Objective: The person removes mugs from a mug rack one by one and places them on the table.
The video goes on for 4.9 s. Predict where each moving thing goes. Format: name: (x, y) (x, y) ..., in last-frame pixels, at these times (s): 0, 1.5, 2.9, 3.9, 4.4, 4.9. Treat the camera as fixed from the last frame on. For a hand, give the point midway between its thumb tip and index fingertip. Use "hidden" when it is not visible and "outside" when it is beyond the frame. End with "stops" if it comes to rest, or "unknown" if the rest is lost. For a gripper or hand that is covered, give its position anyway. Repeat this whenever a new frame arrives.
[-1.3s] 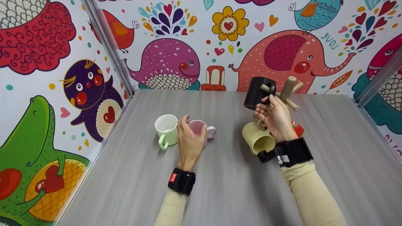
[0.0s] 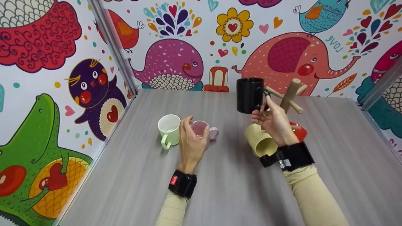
black mug: (251, 95) (261, 114) (255, 143) (249, 148) (247, 147) (243, 145)
left hand: (199, 125) (220, 134) (247, 147) (248, 150) (247, 150) (242, 147)
right hand: (264, 107) (289, 129) (286, 156) (279, 160) (276, 160) (275, 149)

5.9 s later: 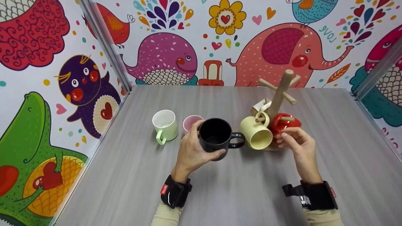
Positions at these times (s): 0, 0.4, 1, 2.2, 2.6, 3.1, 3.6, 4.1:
black mug: (215, 138) (204, 137) (192, 141) (154, 128) (134, 127) (127, 131) (128, 135) (132, 135)
left hand: (215, 138) (204, 138) (191, 141) (153, 131) (135, 131) (126, 134) (126, 138) (130, 139)
right hand: (280, 136) (287, 133) (291, 132) (296, 132) (297, 133) (297, 133) (301, 133) (302, 133)

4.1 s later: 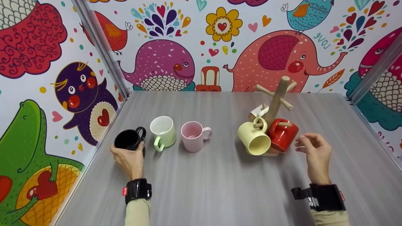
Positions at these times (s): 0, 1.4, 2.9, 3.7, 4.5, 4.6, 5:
left hand: (127, 146) (121, 140) (170, 143) (194, 157) (199, 160) (200, 161) (203, 166)
right hand: (300, 139) (299, 139) (300, 139) (296, 141) (286, 142) (285, 142) (283, 141)

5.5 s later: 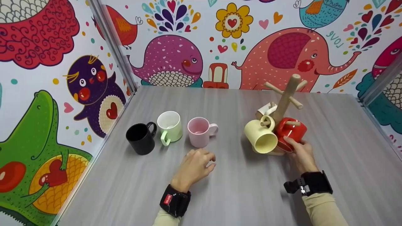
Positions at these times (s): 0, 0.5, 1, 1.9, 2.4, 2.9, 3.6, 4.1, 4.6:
red mug with white inside: (291, 133) (291, 132) (297, 132) (304, 134) (312, 133) (314, 133) (305, 132) (295, 134) (284, 135)
left hand: (213, 166) (214, 167) (214, 167) (213, 166) (214, 165) (214, 163) (216, 163) (220, 157) (230, 157)
right hand: (289, 139) (291, 139) (297, 137) (306, 138) (313, 138) (315, 139) (305, 139) (294, 141) (284, 143)

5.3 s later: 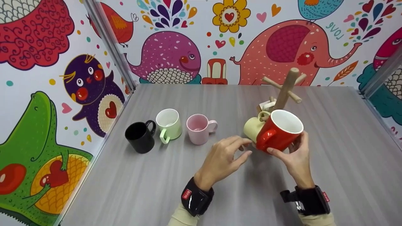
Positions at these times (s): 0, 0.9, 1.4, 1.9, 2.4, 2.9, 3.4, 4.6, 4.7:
red mug with white inside: (280, 132) (273, 133) (268, 135) (265, 136) (265, 136) (262, 135) (255, 135) (225, 129) (220, 129)
left hand: (250, 151) (257, 150) (254, 155) (252, 157) (252, 158) (250, 154) (243, 153) (215, 149) (211, 148)
right hand: (280, 139) (275, 141) (269, 144) (268, 145) (267, 145) (269, 141) (281, 132) (289, 131) (291, 131)

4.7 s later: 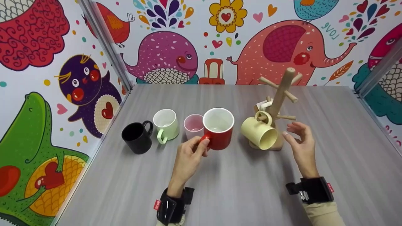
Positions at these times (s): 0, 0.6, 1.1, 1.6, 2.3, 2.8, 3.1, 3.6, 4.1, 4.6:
red mug with white inside: (217, 129) (194, 129) (175, 132) (157, 137) (145, 146) (143, 151) (143, 152) stops
left hand: (208, 148) (187, 150) (171, 152) (156, 156) (145, 162) (143, 166) (143, 167) (144, 167) (145, 167) (145, 170)
right hand: (288, 130) (290, 130) (291, 131) (290, 131) (291, 130) (287, 132) (283, 133) (274, 136) (271, 136) (268, 136)

